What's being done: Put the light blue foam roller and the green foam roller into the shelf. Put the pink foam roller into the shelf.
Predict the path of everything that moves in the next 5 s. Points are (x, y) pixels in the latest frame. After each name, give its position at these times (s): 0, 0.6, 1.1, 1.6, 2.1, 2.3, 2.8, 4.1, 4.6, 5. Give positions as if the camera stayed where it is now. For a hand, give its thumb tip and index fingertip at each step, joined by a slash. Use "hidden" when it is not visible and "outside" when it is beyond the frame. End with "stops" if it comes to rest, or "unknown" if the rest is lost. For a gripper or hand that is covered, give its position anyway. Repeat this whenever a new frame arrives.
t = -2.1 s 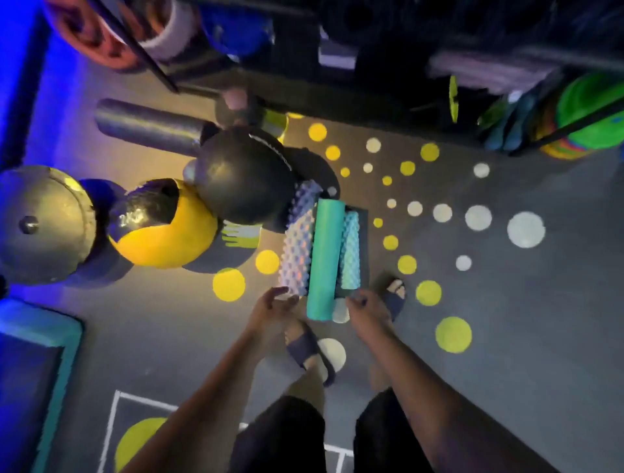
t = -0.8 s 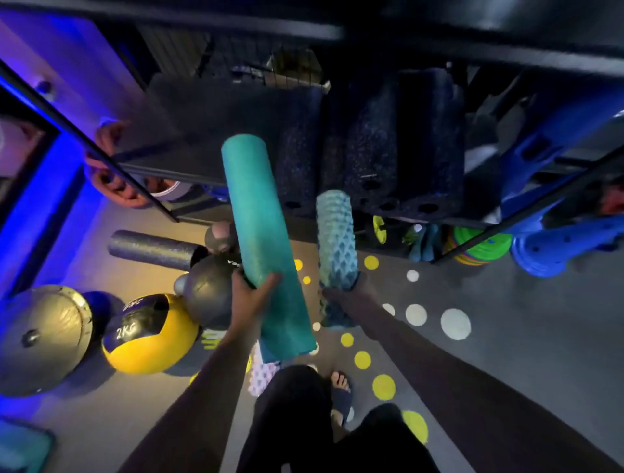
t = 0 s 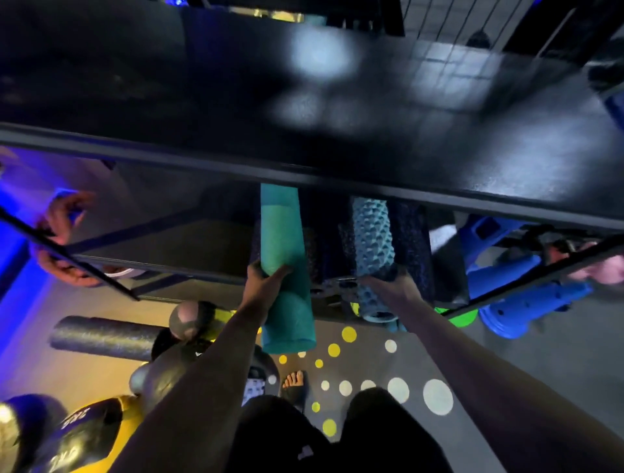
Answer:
smooth green foam roller: (284, 258) (169, 382) (433, 167) (485, 103) (494, 119) (516, 129) stops
light blue knobbly foam roller: (374, 254) (297, 312) (546, 173) (573, 129) (564, 141) stops
pink knobbly foam roller: (253, 392) (253, 392) (253, 392) (253, 392) (253, 392) (253, 392) (253, 392) (249, 424) (237, 467) (197, 331)
left hand: (294, 268)/(269, 263) (217, 406)/(177, 404) (473, 167)/(394, 144) (531, 88)/(480, 47) (540, 83)/(490, 60) (504, 110)/(458, 95) outside outside/(233, 463) outside (228, 450)/(200, 426)
right hand: (358, 279)/(379, 270) (330, 402)/(333, 348) (568, 206)/(557, 206) (570, 140)/(598, 146) (610, 138)/outside outside (344, 463)/(351, 425) (258, 448)/(258, 456) outside (240, 404)/(244, 396)

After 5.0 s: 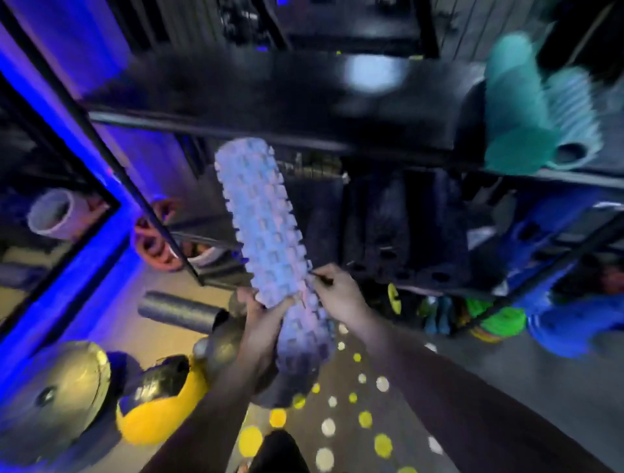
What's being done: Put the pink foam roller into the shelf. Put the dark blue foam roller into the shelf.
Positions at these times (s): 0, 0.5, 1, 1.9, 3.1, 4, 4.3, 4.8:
smooth green foam roller: (517, 103) (517, 103) (528, 97) (526, 107) stops
pink knobbly foam roller: (275, 252) (383, 111) (474, 85) (470, 93) stops
dark blue speckled foam roller: (182, 313) (182, 313) (182, 313) (182, 313) (182, 313) (171, 303) (159, 278) (280, 217)
left hand: (302, 299)/(282, 291) (401, 109)/(395, 122) (500, 60)/(471, 86) unknown
right hand: (309, 281)/(310, 283) (426, 117)/(418, 119) (530, 92)/(541, 89) (339, 268)/(344, 276) (200, 340)/(205, 340) (176, 326)/(202, 306) (150, 314)/(196, 303) (258, 262)/(300, 265)

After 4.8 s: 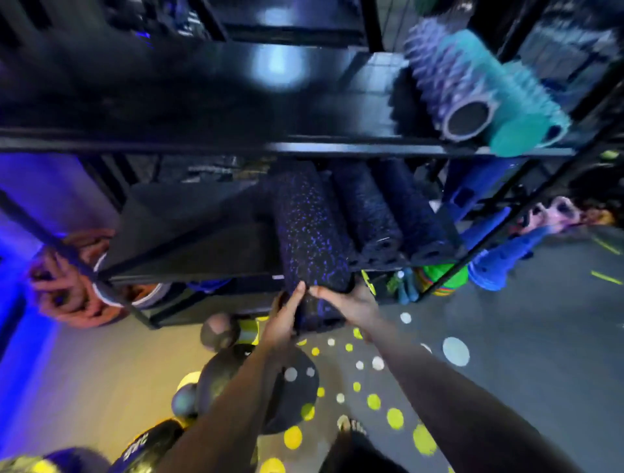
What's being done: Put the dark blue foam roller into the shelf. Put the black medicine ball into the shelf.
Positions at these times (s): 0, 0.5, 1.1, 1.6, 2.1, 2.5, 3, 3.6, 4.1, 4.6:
dark blue speckled foam roller: (310, 234) (337, 213) (328, 213) stops
black medicine ball: (234, 382) (234, 382) (234, 382) (234, 382) (234, 382) (234, 382) (240, 385) (246, 393) (179, 328) (208, 237)
left hand: (307, 285)/(306, 288) (340, 252)/(333, 239) (274, 362)/(272, 350) (134, 467)/(131, 458) (167, 450)/(168, 446) (196, 406)/(197, 407) (241, 336)/(230, 336) (226, 400)/(223, 395) (160, 283)/(154, 295) (208, 236)/(210, 227)
right hand: (308, 292)/(333, 280) (361, 257)/(362, 246) (309, 335)/(308, 335) (202, 418)/(206, 416) (192, 421)/(196, 419) (243, 368)/(246, 370) (273, 361)/(274, 364) (274, 370)/(278, 374) (233, 313)/(212, 340) (233, 225)/(243, 238)

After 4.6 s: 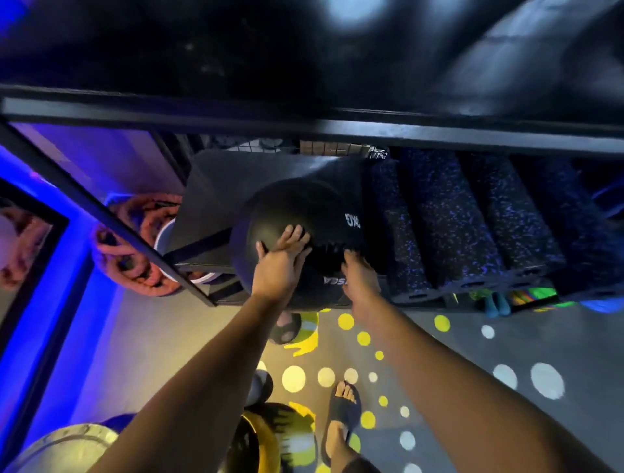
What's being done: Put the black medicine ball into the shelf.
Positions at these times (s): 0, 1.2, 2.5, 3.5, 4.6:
black medicine ball: (300, 244) (346, 209) (374, 208) (393, 213) hidden
left hand: (309, 250)/(308, 234) (371, 235)/(366, 189) (364, 201)/(346, 184) (374, 231)/(360, 206) outside
right hand: (344, 239)/(347, 250) (419, 243)/(422, 230) (439, 236)/(436, 222) (434, 231)/(444, 199) outside

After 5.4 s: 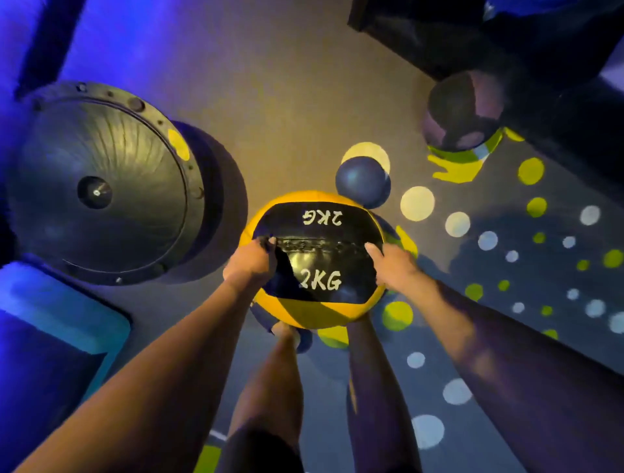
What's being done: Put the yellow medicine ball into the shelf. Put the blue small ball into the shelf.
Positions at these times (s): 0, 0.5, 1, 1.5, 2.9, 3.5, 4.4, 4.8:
yellow and black medicine ball: (314, 259) (374, 243) outside outside hidden outside stops
left hand: (272, 236)/(265, 248) (274, 271)/(277, 289) unknown
right hand: (370, 247)/(383, 248) (369, 238)/(389, 284) unknown

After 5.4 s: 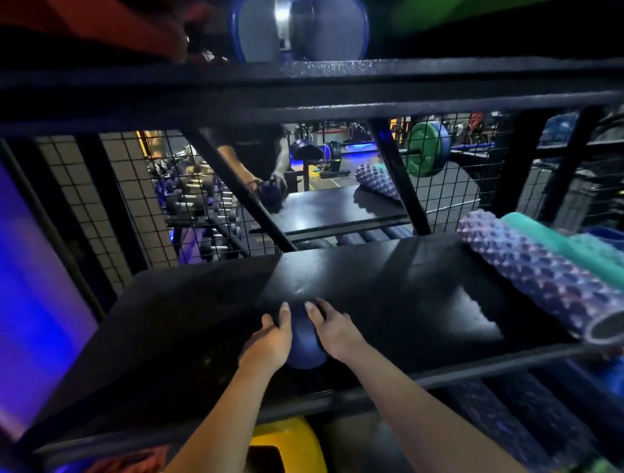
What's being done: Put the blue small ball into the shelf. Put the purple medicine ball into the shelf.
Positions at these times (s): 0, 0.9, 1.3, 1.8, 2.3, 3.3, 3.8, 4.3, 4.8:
purple and black medicine ball: outside outside outside outside outside outside outside outside (187, 375)
left hand: (283, 304)/(269, 317) (228, 408)/(230, 395) outside outside outside outside outside outside (131, 346)/(132, 336)
right hand: (308, 305)/(317, 299) (312, 384)/(324, 375) outside outside outside outside outside outside/(104, 471) (166, 322)/(234, 316)

